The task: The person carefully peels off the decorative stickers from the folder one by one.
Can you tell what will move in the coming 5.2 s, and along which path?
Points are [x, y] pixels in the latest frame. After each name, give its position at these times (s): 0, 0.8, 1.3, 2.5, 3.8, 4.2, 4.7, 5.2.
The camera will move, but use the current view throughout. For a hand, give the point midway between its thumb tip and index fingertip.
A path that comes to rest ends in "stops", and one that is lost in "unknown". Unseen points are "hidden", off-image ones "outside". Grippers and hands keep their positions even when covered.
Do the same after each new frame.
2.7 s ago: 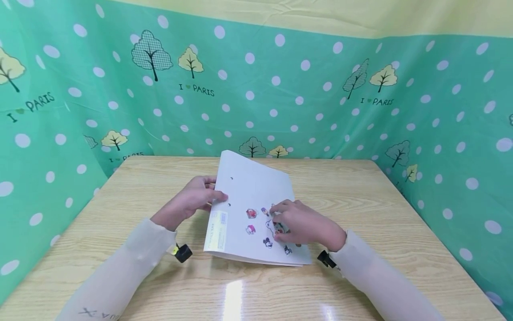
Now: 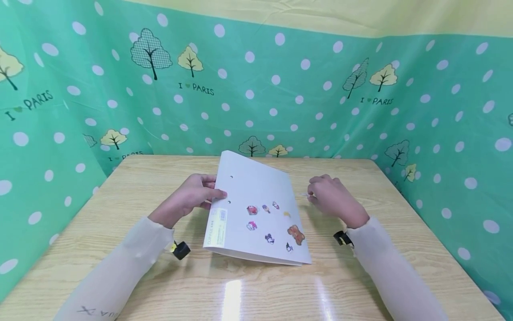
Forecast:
right hand: [309, 201] [313, 212] [299, 213] [289, 237] [294, 231] [306, 221] [316, 206] [314, 208]

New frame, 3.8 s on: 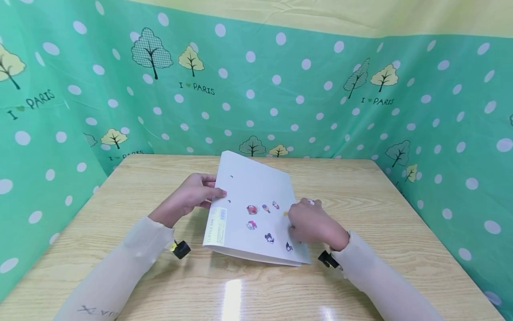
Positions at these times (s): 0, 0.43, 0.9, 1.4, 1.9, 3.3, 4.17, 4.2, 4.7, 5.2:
right hand: [294, 231] [306, 221] [316, 206] [314, 208] [310, 211] [282, 218] [282, 218] [282, 217] [284, 215] [295, 205]

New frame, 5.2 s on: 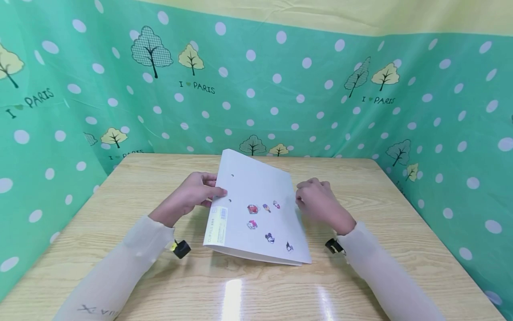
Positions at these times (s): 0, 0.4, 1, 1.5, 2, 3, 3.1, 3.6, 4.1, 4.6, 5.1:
small black-and-white character sticker: [289, 246] [289, 246] [289, 246] [289, 246] [289, 246] [283, 237] [283, 237] [282, 237] hidden hidden hidden
right hand: [296, 204] [311, 200] [310, 206] [300, 206] [288, 221] [286, 241] stops

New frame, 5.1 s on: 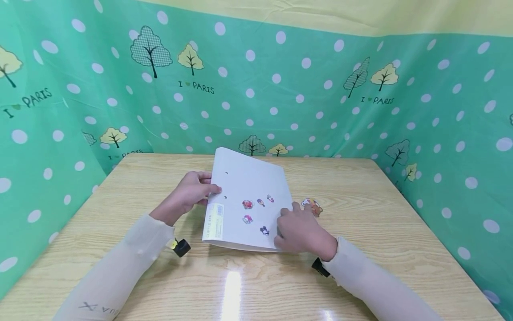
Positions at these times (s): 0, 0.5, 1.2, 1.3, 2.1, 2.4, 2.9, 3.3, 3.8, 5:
right hand: [282, 239] [283, 237] [285, 236] [286, 234] [298, 224] [306, 214] [310, 209] [310, 212] [291, 209] [263, 232]

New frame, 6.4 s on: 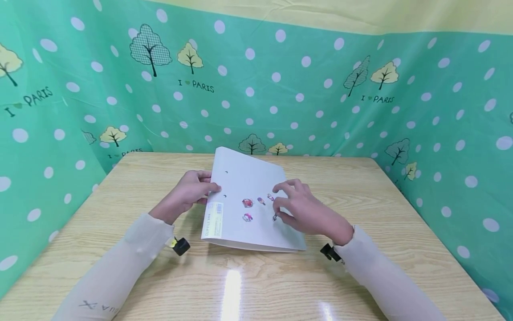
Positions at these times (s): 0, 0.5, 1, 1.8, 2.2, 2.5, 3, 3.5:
dark blue cartoon sticker: [275, 217] [299, 211] [304, 206] hidden hidden hidden hidden hidden
right hand: [276, 217] [301, 211] [303, 209] [295, 203] [286, 199] [275, 198] [270, 202] [267, 201]

